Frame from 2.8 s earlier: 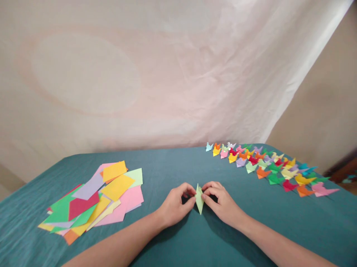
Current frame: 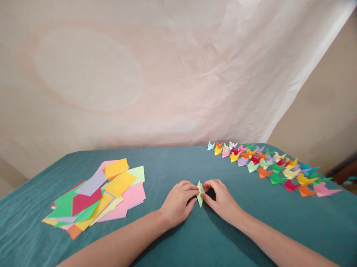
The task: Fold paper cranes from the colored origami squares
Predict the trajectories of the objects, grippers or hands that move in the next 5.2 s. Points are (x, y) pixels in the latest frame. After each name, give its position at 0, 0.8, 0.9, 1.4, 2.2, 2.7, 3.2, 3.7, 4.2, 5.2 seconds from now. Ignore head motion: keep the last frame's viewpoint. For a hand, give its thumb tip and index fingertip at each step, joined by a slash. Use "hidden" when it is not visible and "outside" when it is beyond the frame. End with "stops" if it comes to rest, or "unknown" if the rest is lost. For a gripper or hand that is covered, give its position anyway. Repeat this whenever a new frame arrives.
left hand: (196, 200)/(204, 197) (197, 202)/(198, 200) (198, 202)/(198, 199) (197, 200)/(197, 199) (198, 193)/(198, 196) (194, 194)/(199, 190) (205, 221)/(203, 194) stops
right hand: (204, 193)/(204, 190) (203, 207)/(199, 197) (204, 206)/(199, 197) (206, 199)/(201, 197) (203, 192)/(204, 196) (203, 191)/(204, 195) (204, 191)/(205, 195) (203, 190)/(205, 195) (203, 191)/(205, 195) (203, 190)/(204, 190)

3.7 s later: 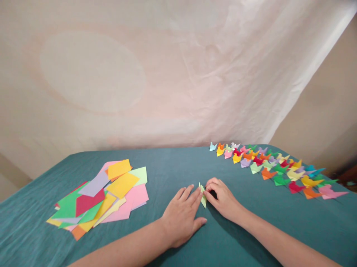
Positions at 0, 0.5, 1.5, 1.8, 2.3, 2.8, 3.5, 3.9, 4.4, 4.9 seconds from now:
left hand: (209, 220)/(205, 195) (208, 221)/(205, 195) (210, 221)/(205, 196) (211, 221)/(205, 196) (209, 219)/(205, 196) (208, 218)/(203, 197) (205, 214)/(202, 199) (206, 215)/(203, 196) (205, 214)/(203, 196) (205, 212)/(202, 198)
right hand: (206, 192)/(208, 197) (206, 192)/(208, 196) (206, 192)/(206, 191) (214, 196)/(204, 195) (211, 203)/(203, 199) (211, 202)/(204, 200) (210, 198)/(199, 193) (208, 196)/(203, 194) (212, 197)/(200, 189) (212, 201)/(203, 197)

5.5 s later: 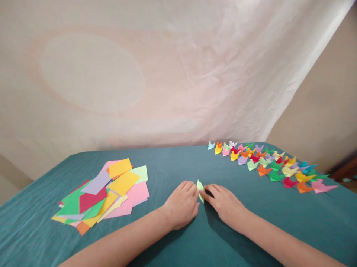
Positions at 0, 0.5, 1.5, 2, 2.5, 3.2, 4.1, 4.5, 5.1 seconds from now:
left hand: (201, 205)/(199, 196) (200, 202)/(199, 197) (197, 193)/(196, 177) (200, 193)/(199, 187) (198, 196)/(201, 195) (195, 194)/(197, 196) (197, 190)/(196, 193) (197, 191)/(195, 190) (197, 201)/(202, 193)
right hand: (209, 198)/(201, 195) (212, 197)/(204, 197) (203, 194)/(204, 193) (206, 192)/(205, 195) (206, 197)/(203, 198) (204, 193)/(205, 199) stops

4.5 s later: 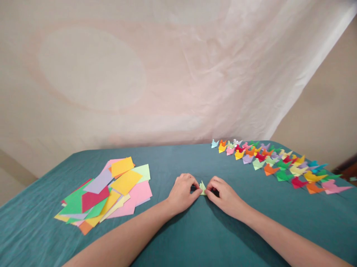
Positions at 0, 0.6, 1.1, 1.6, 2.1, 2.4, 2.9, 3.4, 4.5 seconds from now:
left hand: (201, 190)/(198, 189) (201, 201)/(206, 192) (201, 214)/(206, 196) (204, 218)/(205, 195) (203, 218)/(205, 195) (204, 219)/(205, 195) (206, 225)/(205, 195) (211, 226)/(205, 195) (205, 216)/(200, 194)
right hand: (208, 191)/(209, 195) (207, 191)/(209, 194) (208, 190)/(209, 195) (208, 190)/(209, 194) (210, 191)/(209, 194) (213, 199)/(204, 197) (215, 200)/(205, 197) (214, 202)/(207, 199) (212, 201)/(203, 196)

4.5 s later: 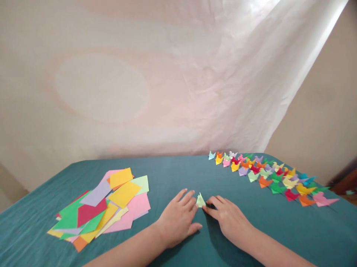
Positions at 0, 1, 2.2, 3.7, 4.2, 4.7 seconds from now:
left hand: (204, 229)/(199, 207) (202, 224)/(200, 205) (198, 221)/(198, 211) (198, 205)/(202, 200) (197, 204)/(201, 197) (197, 204)/(201, 197)
right hand: (211, 214)/(202, 209) (213, 213)/(201, 203) (204, 204)/(205, 201) (203, 206)/(204, 206) (204, 204)/(207, 207) (204, 203)/(206, 206)

